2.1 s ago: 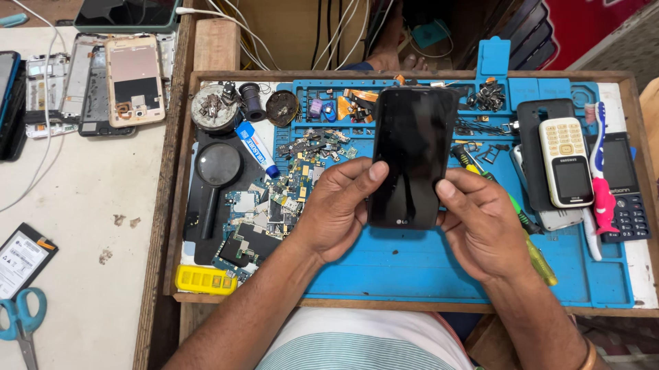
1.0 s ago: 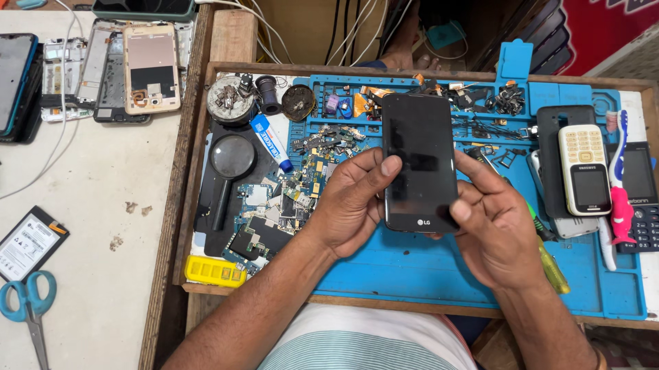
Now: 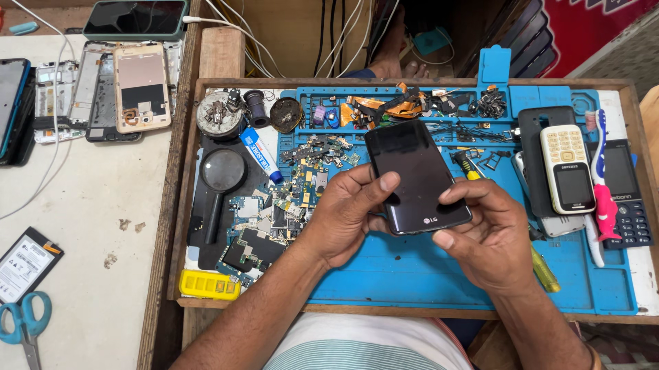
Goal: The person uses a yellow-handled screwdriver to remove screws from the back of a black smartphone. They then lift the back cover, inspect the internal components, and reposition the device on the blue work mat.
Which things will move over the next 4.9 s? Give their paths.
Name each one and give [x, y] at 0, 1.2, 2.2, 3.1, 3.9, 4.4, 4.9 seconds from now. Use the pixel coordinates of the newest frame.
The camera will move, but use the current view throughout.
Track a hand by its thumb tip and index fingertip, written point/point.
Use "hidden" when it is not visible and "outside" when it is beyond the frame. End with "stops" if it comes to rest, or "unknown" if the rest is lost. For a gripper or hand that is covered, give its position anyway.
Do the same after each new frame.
black LG smartphone: [416, 177] [385, 191] [325, 199] [391, 227] [334, 206] [334, 200] [368, 208]
left hand: [389, 176]/[406, 180] [383, 177]/[337, 122] [299, 150]/[339, 124] [383, 172]/[416, 154] [321, 150]/[363, 138] [313, 142]/[361, 143] [383, 179]/[370, 143]
right hand: [439, 236]/[448, 200] [405, 242]/[418, 199] [512, 189]/[517, 173] [507, 241]/[528, 216] [462, 161]/[467, 152] [464, 163]/[473, 150] [484, 172]/[482, 158]

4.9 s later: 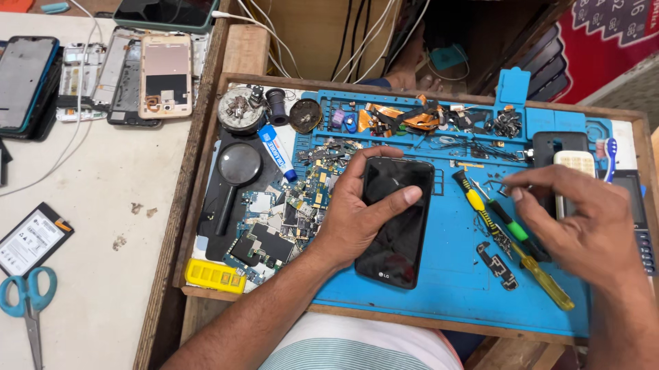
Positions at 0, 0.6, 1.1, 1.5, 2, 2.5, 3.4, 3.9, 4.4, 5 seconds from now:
black LG smartphone: [394, 222] [393, 210] [406, 219] [424, 228] [429, 232] [430, 231] [421, 232] [428, 234] [421, 234] [436, 231]
small thin metal pry blade: [505, 188] [459, 226] [448, 224] [467, 209] [478, 205] [482, 205] [469, 201] [474, 201] [468, 202] [478, 199]
left hand: [413, 195]/[401, 157] [382, 159]/[397, 154] [396, 168]/[413, 164] [421, 193]/[432, 184] [432, 206]/[439, 193] [433, 206]/[440, 192] [402, 169]/[425, 185] [411, 177]/[431, 190] [404, 172]/[428, 187] [418, 181]/[435, 185]
right hand: [513, 196]/[512, 182] [468, 235]/[466, 225] [461, 233]/[463, 208] [476, 225]/[476, 210] [481, 216]/[494, 202] [483, 217]/[496, 206] [475, 217]/[479, 203] [479, 215]/[483, 203] [479, 215]/[483, 200] [483, 212]/[495, 204]

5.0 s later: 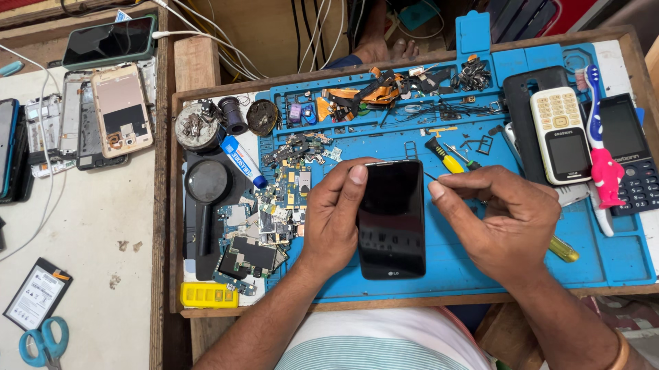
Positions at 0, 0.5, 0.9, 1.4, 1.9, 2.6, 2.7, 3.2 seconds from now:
small thin metal pry blade: [430, 176] [434, 171] [428, 182] [415, 174] [403, 167] [399, 158] stops
left hand: [359, 172]/[386, 169] [378, 180]/[376, 163] [401, 259]/[392, 179] [403, 283]/[372, 169] [402, 284]/[372, 170] [405, 285]/[368, 158] stops
right hand: [439, 188]/[449, 178] [441, 182]/[449, 175] [441, 193]/[436, 176] [429, 190]/[433, 183] [411, 174]/[412, 166] [406, 164]/[407, 159] [406, 164]/[408, 159] [411, 166]/[410, 158]

